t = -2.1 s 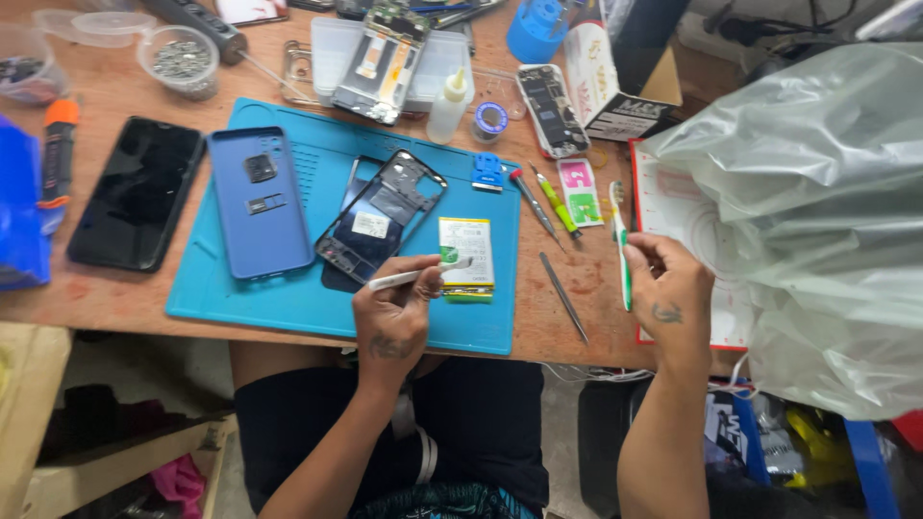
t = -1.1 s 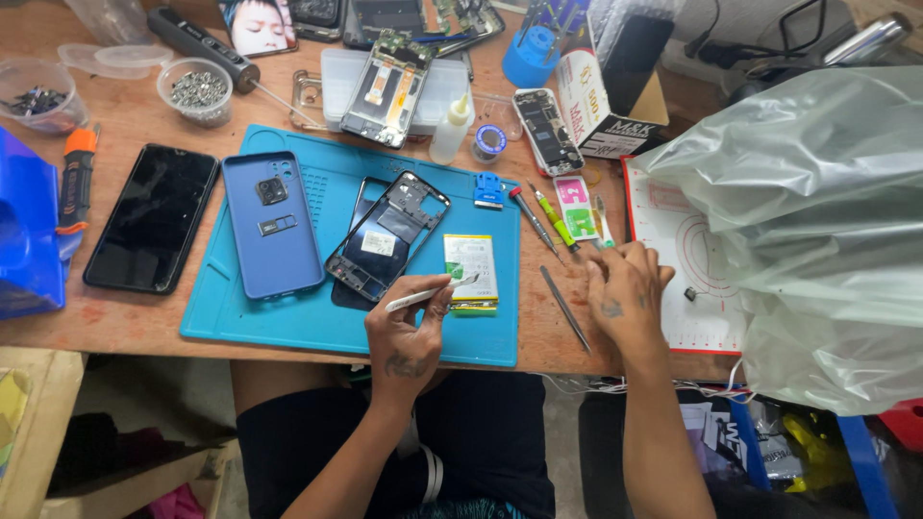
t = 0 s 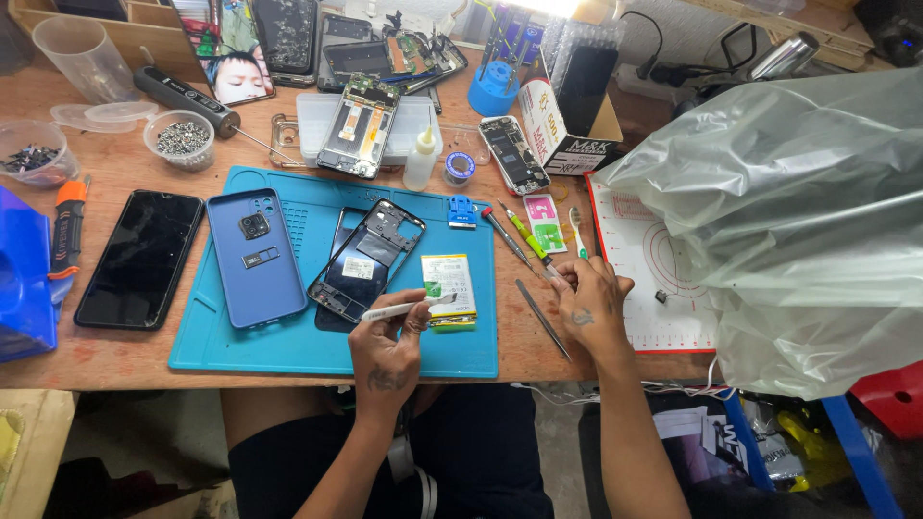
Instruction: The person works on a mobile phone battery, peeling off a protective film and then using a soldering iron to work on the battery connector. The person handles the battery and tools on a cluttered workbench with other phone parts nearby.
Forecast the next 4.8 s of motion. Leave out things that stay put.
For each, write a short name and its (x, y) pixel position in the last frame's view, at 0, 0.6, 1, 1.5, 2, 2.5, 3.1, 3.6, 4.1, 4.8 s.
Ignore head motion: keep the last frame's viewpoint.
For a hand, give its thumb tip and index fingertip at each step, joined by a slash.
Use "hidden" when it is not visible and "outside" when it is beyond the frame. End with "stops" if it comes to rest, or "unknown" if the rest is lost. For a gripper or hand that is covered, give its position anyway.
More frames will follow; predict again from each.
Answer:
white plastic pry tool: (407, 307) (398, 281) (403, 274) stops
small razor blade: (554, 272) (489, 283) (464, 290) (456, 295) (456, 296) (453, 297) (451, 299) (449, 303) stops
left hand: (427, 306)/(425, 294) (405, 275)/(412, 281) (413, 266)/(414, 269) (417, 269)/(420, 273) stops
right hand: (555, 281)/(561, 273) (495, 287)/(493, 270) (474, 294)/(473, 284) (465, 298)/(464, 288) (464, 297)/(460, 288) (463, 299)/(458, 289) (460, 300)/(457, 291) (463, 303)/(454, 296) stops

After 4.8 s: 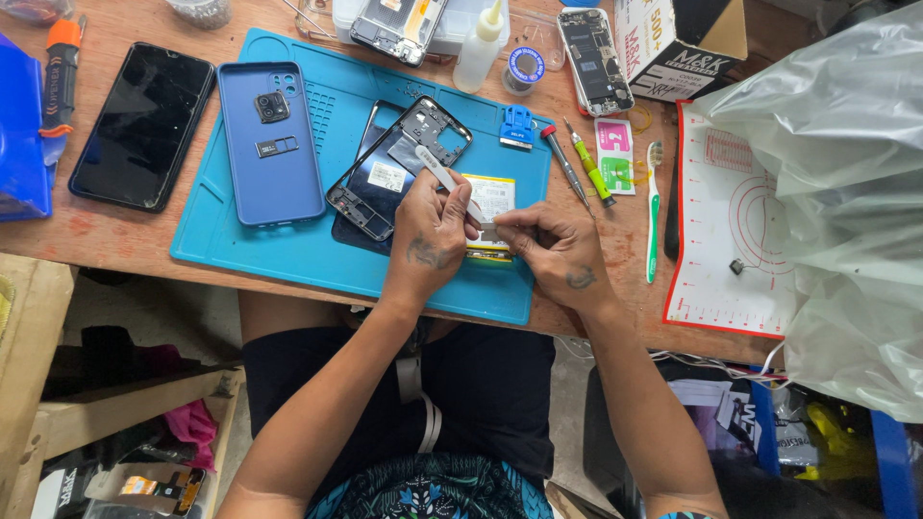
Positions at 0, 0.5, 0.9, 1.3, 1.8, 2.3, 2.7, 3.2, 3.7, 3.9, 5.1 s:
white plastic pry tool: (454, 189) (448, 191) (437, 186) (436, 189) (462, 224) (466, 249) stops
small razor blade: (493, 232) (513, 214) (520, 220) (509, 234) (503, 246) stops
left hand: (470, 183)/(470, 189) (462, 180)/(462, 185) (447, 173)/(450, 179) (435, 176)/(448, 187) (468, 227)/(468, 227) (470, 259)/(472, 250) stops
right hand: (506, 235)/(501, 221) (525, 220)/(522, 207) (529, 222)/(532, 212) (522, 240)/(524, 230) (515, 248)/(515, 238) stops

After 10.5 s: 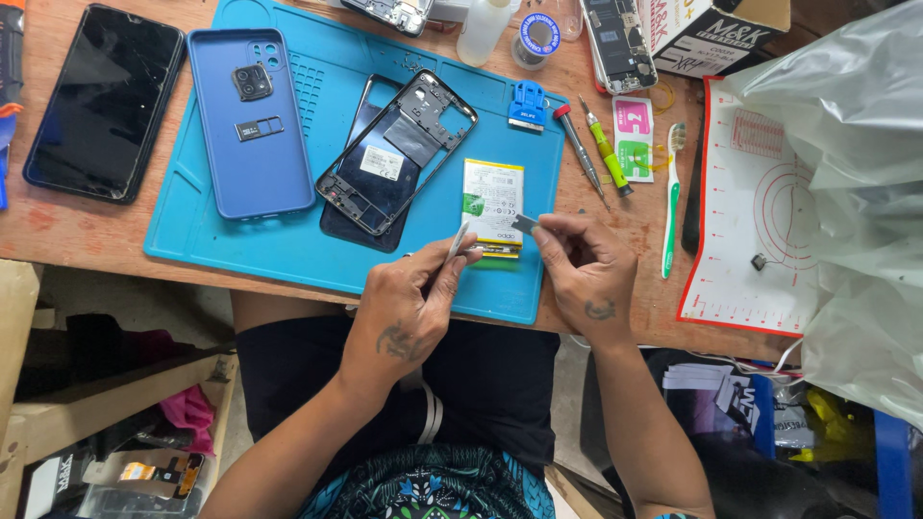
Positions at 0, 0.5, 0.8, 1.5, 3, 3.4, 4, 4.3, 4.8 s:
white plastic pry tool: (453, 251) (454, 261) (452, 258) (531, 127) (509, 129) stops
small razor blade: (524, 223) (563, 209) stops
left hand: (462, 259)/(474, 231) (467, 270)/(476, 240) (467, 269)/(474, 240) (560, 119)/(541, 61) (405, 217)/(403, 205) (379, 228)/(376, 221) (421, 250)/(430, 246) (433, 238)/(440, 232) (398, 228)/(401, 218)
right hand: (537, 232)/(542, 220) (573, 207)/(582, 203) (572, 207)/(580, 199) (635, 263)/(646, 248) outside outside outside outside unknown

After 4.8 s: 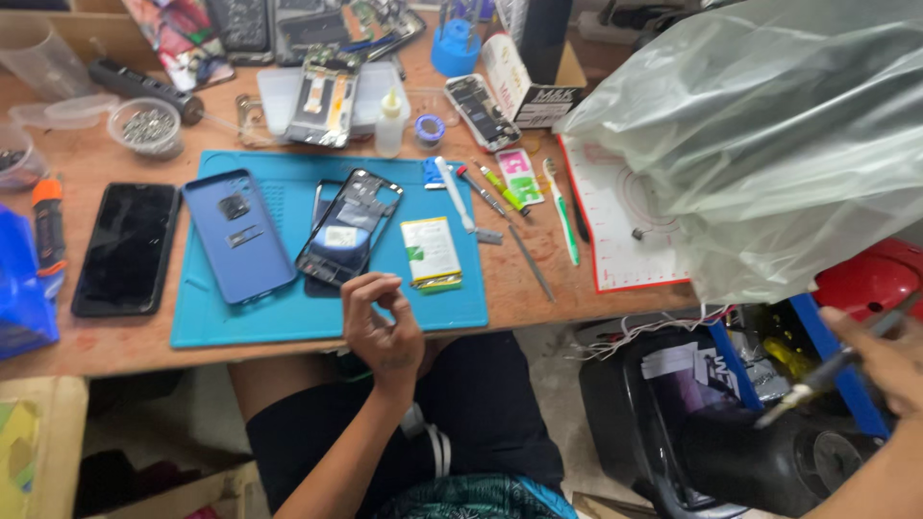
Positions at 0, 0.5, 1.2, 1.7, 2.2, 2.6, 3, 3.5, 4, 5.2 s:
metal tweezers: (531, 261) (531, 261) (531, 261) (531, 261) (531, 261) (531, 261) (501, 249) (460, 232) (429, 259) (437, 262)
grey soldering iron: hidden (610, 333) (577, 302) (601, 294) (633, 290) (678, 303) (689, 313) (606, 297) (604, 306) (602, 324)
left hand: (396, 291)/(398, 282) (430, 290)/(430, 277) (460, 310)/(459, 295) (463, 319)/(463, 296) (464, 319)/(464, 299) (583, 301)/(581, 286) (586, 321)/(590, 275) (467, 247)/(465, 239) (459, 274)/(445, 269) (465, 287)/(449, 278)

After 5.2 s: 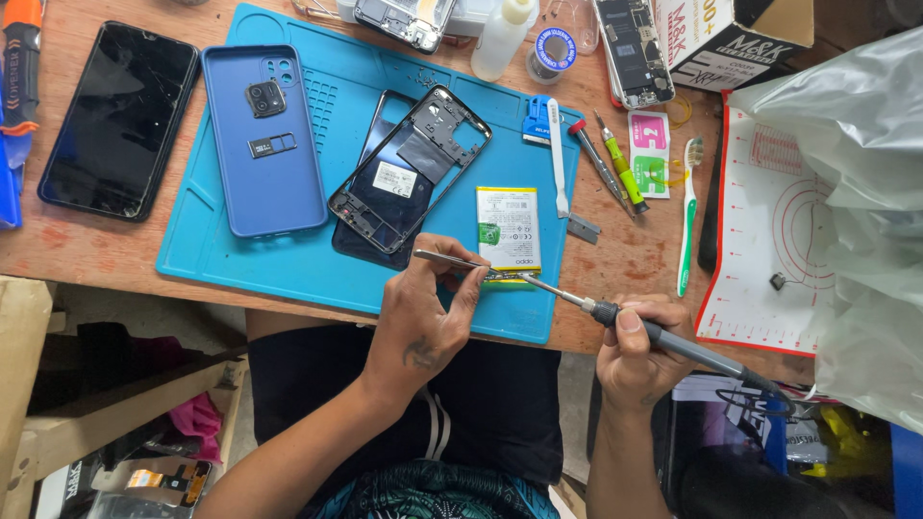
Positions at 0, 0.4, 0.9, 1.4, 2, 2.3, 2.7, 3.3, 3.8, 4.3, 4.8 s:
right hand: (628, 315)/(639, 313) (626, 316)/(637, 314) (621, 313)/(633, 311) (619, 311)/(632, 312) (613, 307)/(624, 309) (613, 307)/(623, 309) (613, 307)/(623, 309) (612, 309)/(622, 309) stops

